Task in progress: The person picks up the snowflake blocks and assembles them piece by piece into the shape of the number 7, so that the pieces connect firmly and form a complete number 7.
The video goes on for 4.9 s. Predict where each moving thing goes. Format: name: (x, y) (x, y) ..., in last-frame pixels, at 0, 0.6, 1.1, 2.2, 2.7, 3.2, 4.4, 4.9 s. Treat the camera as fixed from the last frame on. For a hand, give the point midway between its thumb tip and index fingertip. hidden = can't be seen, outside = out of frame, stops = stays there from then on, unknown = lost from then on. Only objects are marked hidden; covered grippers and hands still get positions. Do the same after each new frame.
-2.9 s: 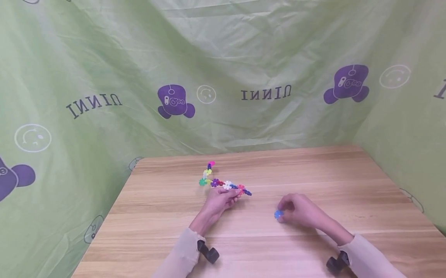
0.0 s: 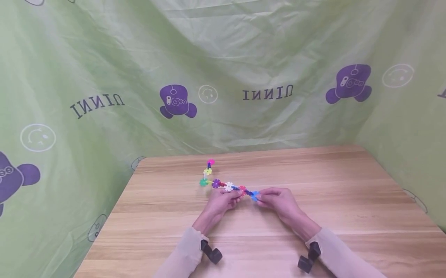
pink snowflake block: (302, 216) (302, 216) (302, 216) (301, 216) (289, 209) (271, 197) (262, 194) (260, 194)
right hand: (259, 197) (262, 194) (289, 200) (305, 221) (288, 213) (273, 201) (264, 198) (263, 199)

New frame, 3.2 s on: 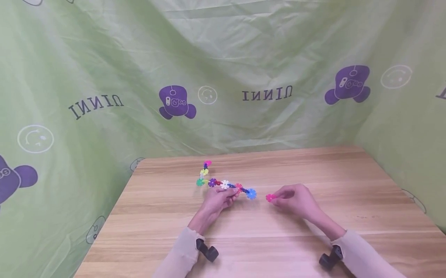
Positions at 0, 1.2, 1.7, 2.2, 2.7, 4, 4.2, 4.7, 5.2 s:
multicolored snowflake block chain: (225, 185) (227, 187) (226, 188) (227, 190) (227, 188) (231, 189) (236, 192) (241, 198) (246, 200)
light blue snowflake block: (252, 194) (253, 193) (252, 193) (253, 194) (252, 198) (252, 208) (254, 217) (255, 227) (256, 231)
pink snowflake block: (271, 198) (262, 195) (260, 195) (261, 196) (259, 201) (258, 215) (259, 223) (258, 237) (258, 242)
left hand: (238, 192) (240, 194) (239, 196) (240, 197) (240, 196) (241, 202) (244, 208) (247, 215) (251, 218)
right hand: (273, 202) (263, 199) (263, 200) (264, 200) (261, 204) (260, 201) (256, 200) (247, 194) (247, 192)

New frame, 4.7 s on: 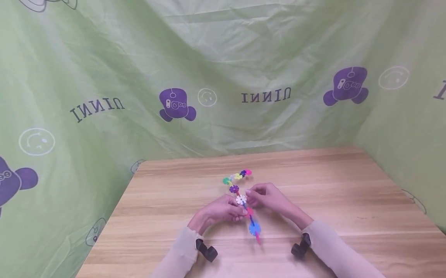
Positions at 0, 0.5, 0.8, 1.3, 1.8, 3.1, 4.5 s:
multicolored snowflake block chain: (241, 199) (246, 201) (247, 202) (249, 198) (252, 199) (255, 202) (258, 195)
light blue snowflake block: (255, 229) (256, 233) (255, 234) (251, 229) (249, 228) (257, 235) (267, 221)
pink snowflake block: (258, 239) (258, 243) (257, 244) (251, 240) (248, 239) (257, 246) (270, 230)
left hand: (247, 216) (251, 219) (251, 220) (251, 216) (250, 216) (233, 169) (230, 178)
right hand: (247, 195) (246, 193) (245, 196) (248, 192) (249, 193) (254, 198) (262, 195)

